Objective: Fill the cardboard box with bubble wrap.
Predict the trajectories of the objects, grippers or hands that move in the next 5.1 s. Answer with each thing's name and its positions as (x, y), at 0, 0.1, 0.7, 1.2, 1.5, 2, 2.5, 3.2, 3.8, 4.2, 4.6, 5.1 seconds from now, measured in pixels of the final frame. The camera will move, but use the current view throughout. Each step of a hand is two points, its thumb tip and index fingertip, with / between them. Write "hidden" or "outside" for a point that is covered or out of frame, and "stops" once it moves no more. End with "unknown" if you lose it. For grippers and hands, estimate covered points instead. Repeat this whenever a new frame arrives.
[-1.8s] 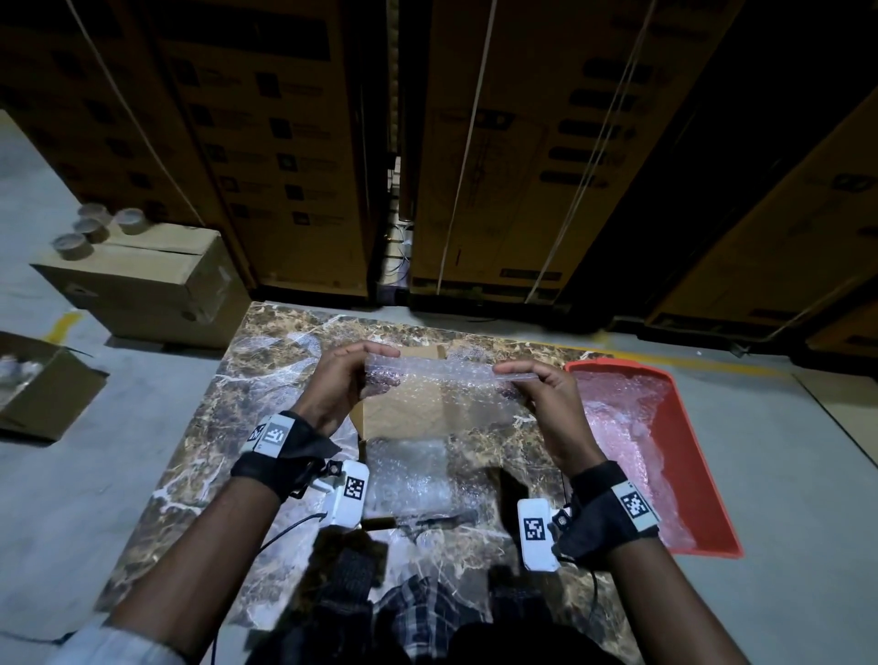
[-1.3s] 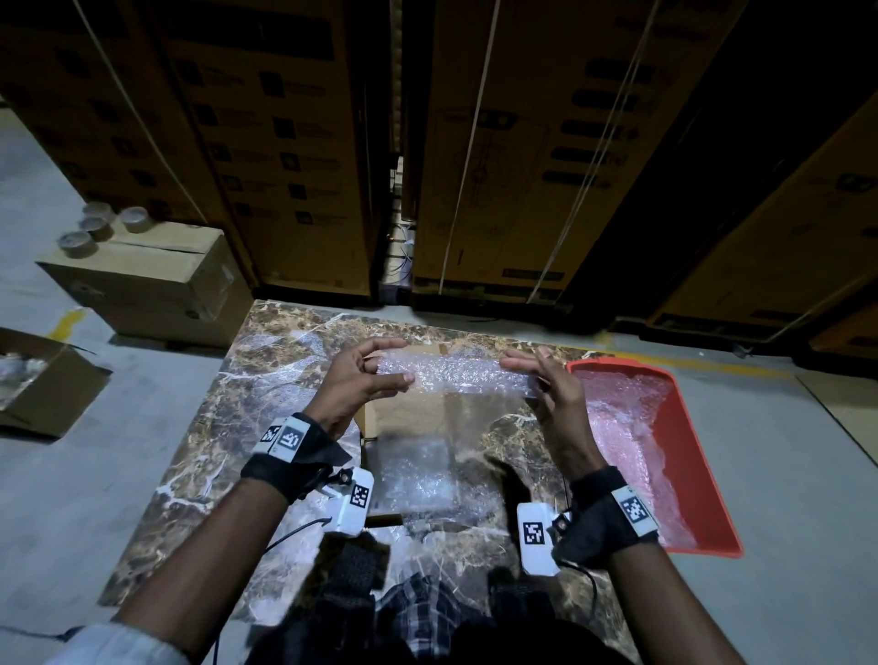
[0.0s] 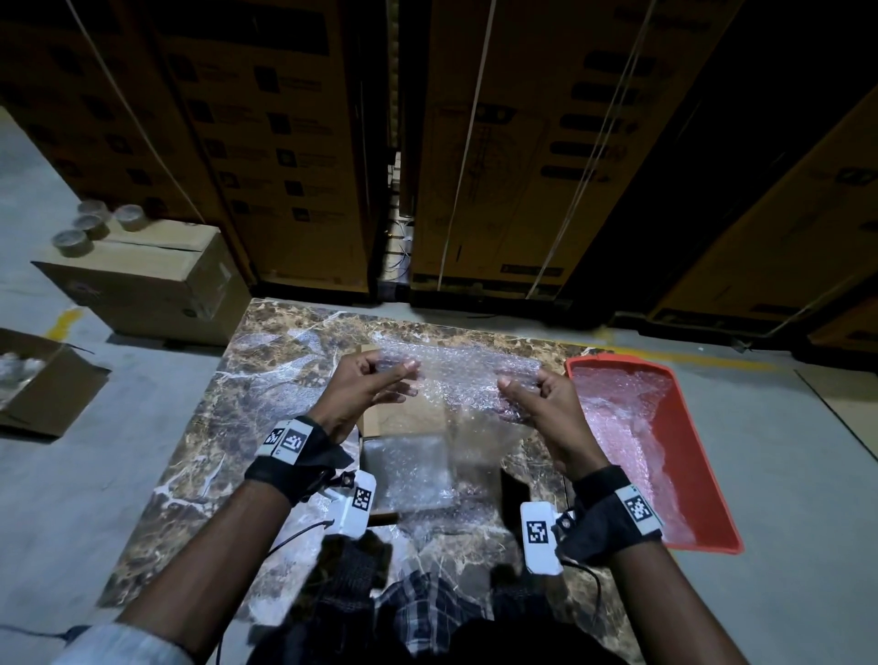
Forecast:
clear bubble wrap sheet: (456, 398) (455, 398) (454, 401) (457, 409) (455, 405) (461, 401) (457, 407) (457, 406) (453, 402) (454, 402) (451, 411) (448, 414)
left hand: (414, 366)/(413, 369) (414, 372)/(411, 371) (404, 380)/(402, 384) (380, 373)/(403, 384) (419, 376)/(414, 368) (427, 399)/(414, 400) (423, 388)/(419, 392) (403, 393)/(415, 375) (418, 399)/(406, 351) (421, 400)/(408, 391) (411, 399)/(396, 391) (384, 401)/(378, 397)
right hand: (501, 384)/(509, 376) (500, 384)/(513, 373) (506, 389)/(508, 377) (538, 369)/(521, 382) (504, 387)/(504, 382) (504, 388)/(524, 360) (503, 399)/(506, 388) (519, 395)/(511, 387) (501, 404)/(520, 365) (500, 410)/(507, 399) (501, 411)/(514, 393) (524, 400)/(509, 395)

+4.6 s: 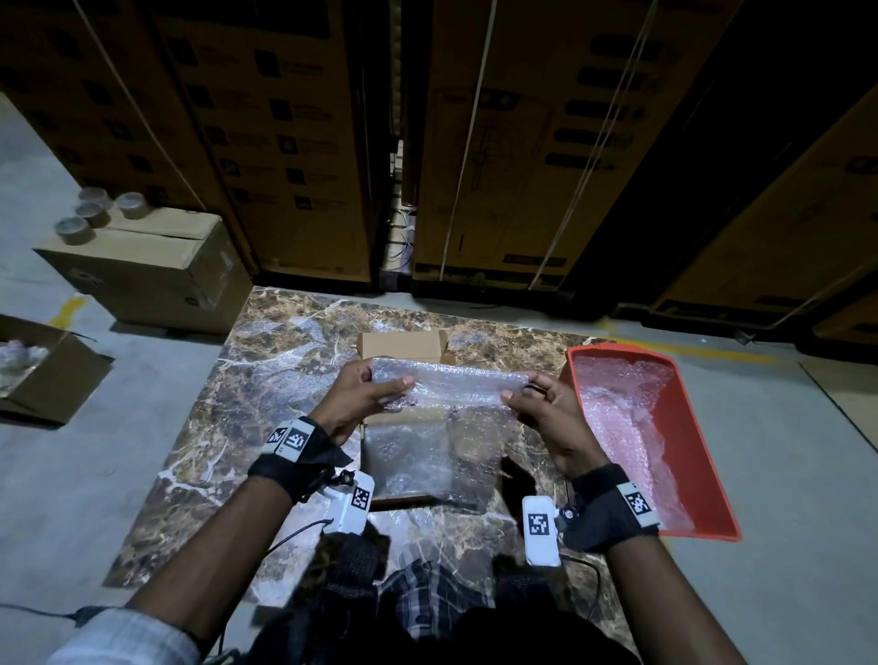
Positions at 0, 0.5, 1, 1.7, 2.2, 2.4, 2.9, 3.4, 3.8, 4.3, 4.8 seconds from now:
left hand: (412, 385)/(397, 377) (385, 388)/(379, 383) (413, 400)/(404, 353) (416, 381)/(386, 386) (417, 391)/(395, 368) (408, 406)/(404, 376) (391, 392)/(407, 366) (406, 410)/(405, 371) (410, 409)/(411, 388) (410, 396)/(409, 381) (398, 400)/(407, 382)
right hand: (502, 398)/(515, 380) (524, 387)/(509, 382) (502, 394)/(515, 364) (503, 378)/(522, 366) (506, 386)/(519, 365) (511, 391)/(507, 378) (513, 389)/(496, 384) (494, 395)/(492, 379) (481, 412)/(495, 410) (490, 406)/(513, 386) (511, 412)/(503, 391)

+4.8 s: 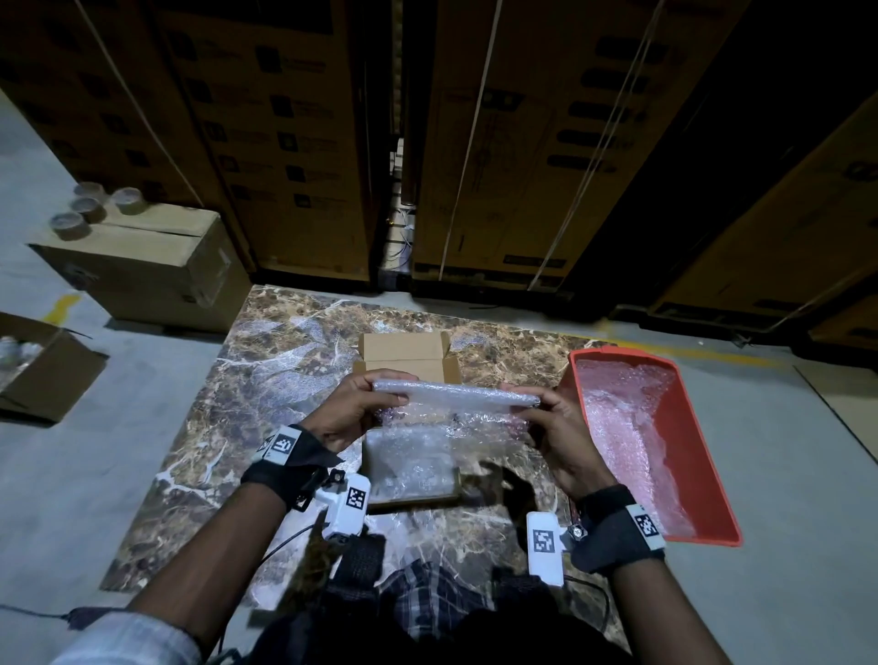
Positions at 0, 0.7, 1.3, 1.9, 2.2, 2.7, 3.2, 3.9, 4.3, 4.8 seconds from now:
left hand: (402, 404)/(411, 386) (410, 409)/(414, 376) (411, 402)/(402, 395) (392, 395)/(394, 395) (413, 417)/(415, 392) (419, 418)/(402, 394) (422, 417)/(392, 418) (402, 408)/(409, 390) (393, 390)/(390, 397) (411, 442)/(410, 415)
right hand: (516, 417)/(508, 395) (506, 409)/(519, 390) (503, 411)/(511, 399) (530, 415)/(535, 410) (518, 401)/(511, 399) (508, 422)/(514, 392) (505, 419)/(509, 408) (517, 419)/(508, 400) (518, 406)/(508, 409) (497, 427)/(508, 391)

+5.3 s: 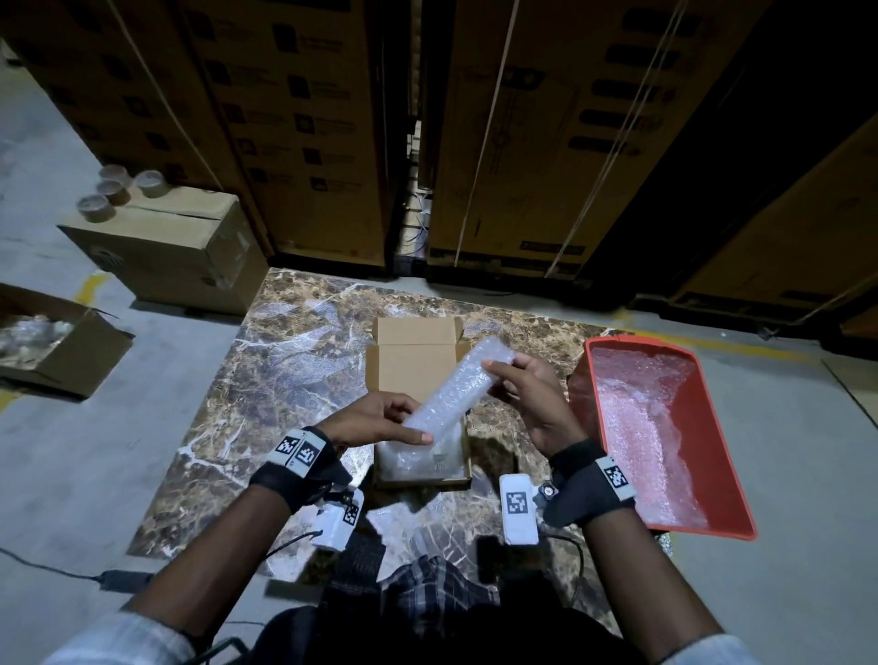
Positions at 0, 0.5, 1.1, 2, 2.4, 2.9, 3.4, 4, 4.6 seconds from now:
clear bubble wrap sheet: (457, 392) (449, 406) (444, 410) (439, 410) (475, 405) (433, 425) (423, 429) (414, 433) (416, 441)
left hand: (430, 440)/(428, 421) (451, 422)/(453, 398) (450, 425)/(456, 386) (434, 390)/(427, 376) (392, 428)/(395, 414) (407, 458)/(415, 445) (404, 462)/(408, 444) (401, 430)/(402, 428) (403, 432)/(406, 424)
right hand: (484, 366)/(482, 358) (475, 356)/(483, 335) (452, 383)/(452, 383) (439, 405)/(445, 406) (470, 402)/(487, 403) (427, 438)/(439, 436) (417, 446)/(427, 441) (411, 433)/(419, 449) (405, 464)/(419, 451)

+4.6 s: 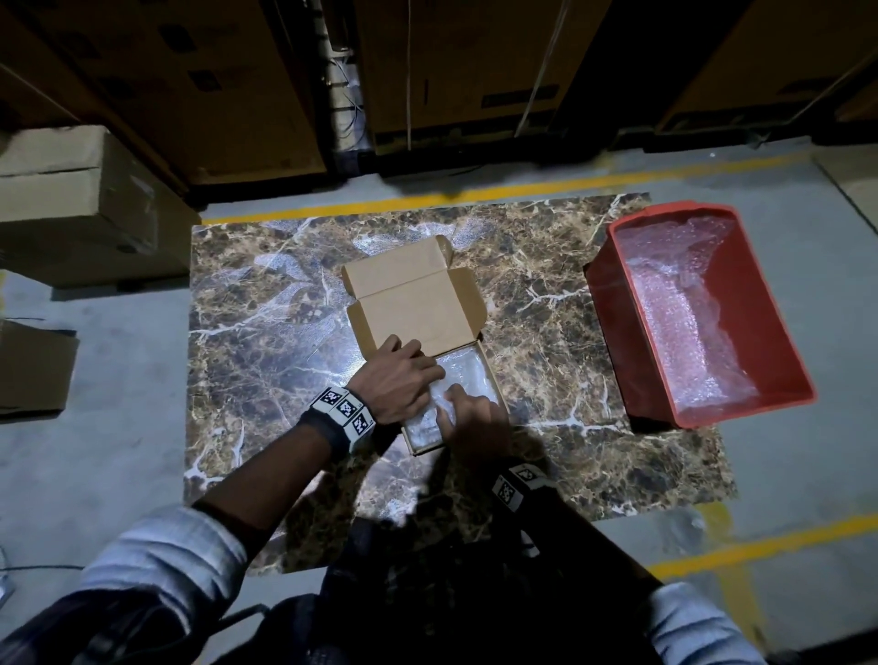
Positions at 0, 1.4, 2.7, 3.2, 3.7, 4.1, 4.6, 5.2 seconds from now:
small cardboard box with hinged lid: (427, 344) (385, 383) (384, 381) (384, 381) (384, 380) (385, 382) (400, 362) (449, 334)
left hand: (429, 395)/(427, 381) (425, 391)/(426, 380) (416, 390)/(417, 387) (417, 377)/(420, 377) (437, 387)/(440, 383) (437, 389)/(431, 374) (411, 407)/(402, 400) (436, 423)/(422, 402)
right hand: (438, 422)/(449, 403) (468, 397)/(463, 389) (477, 400)/(476, 400) (483, 391)/(486, 403) (473, 390)/(461, 375) (490, 380)/(482, 375) (493, 396)/(502, 385) (482, 417)/(486, 415)

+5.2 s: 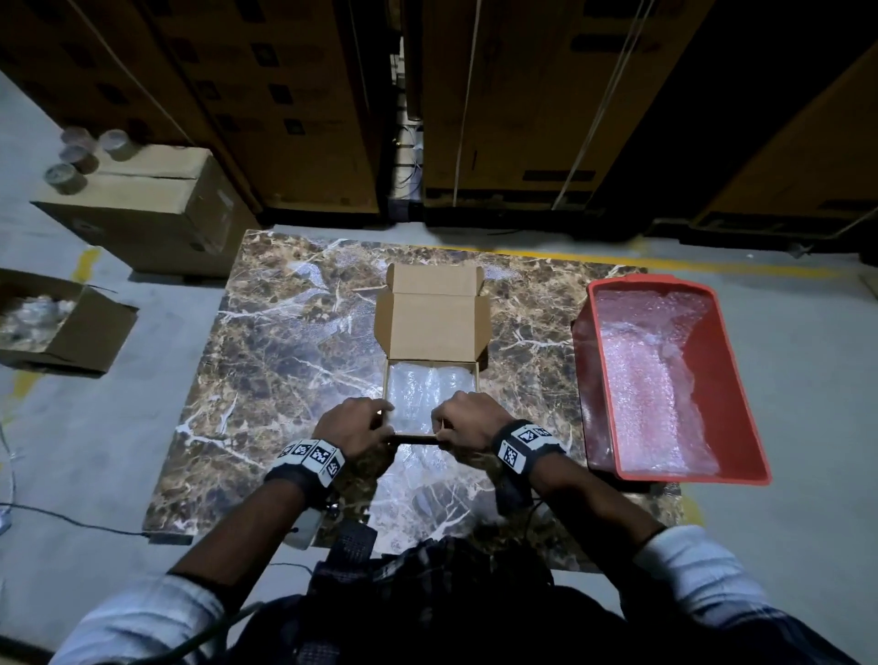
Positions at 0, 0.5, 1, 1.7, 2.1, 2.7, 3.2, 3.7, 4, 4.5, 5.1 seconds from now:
clear bubble wrap sheet: (653, 384) (653, 384) (631, 368) (655, 375) (652, 329) (484, 286) (425, 299) (418, 282) (421, 280) (413, 299) (406, 306)
left hand: (395, 425)/(391, 406) (547, 377)/(542, 373) (580, 373)/(576, 370) (580, 372)/(576, 369) (613, 295)/(592, 295) (443, 276)/(457, 269) (375, 289)/(391, 283) (374, 277)/(377, 268) (368, 275)/(369, 259) (342, 267)/(353, 256) (344, 248)/(356, 263)
right hand: (439, 430)/(444, 430) (628, 286)/(626, 298) (624, 373)/(643, 370) (649, 357)/(662, 363) (669, 324)/(687, 336) (543, 254)/(567, 242) (468, 264)/(465, 270) (475, 260)/(466, 262) (482, 264)/(477, 248) (487, 264)/(481, 251) (508, 300)/(464, 278)

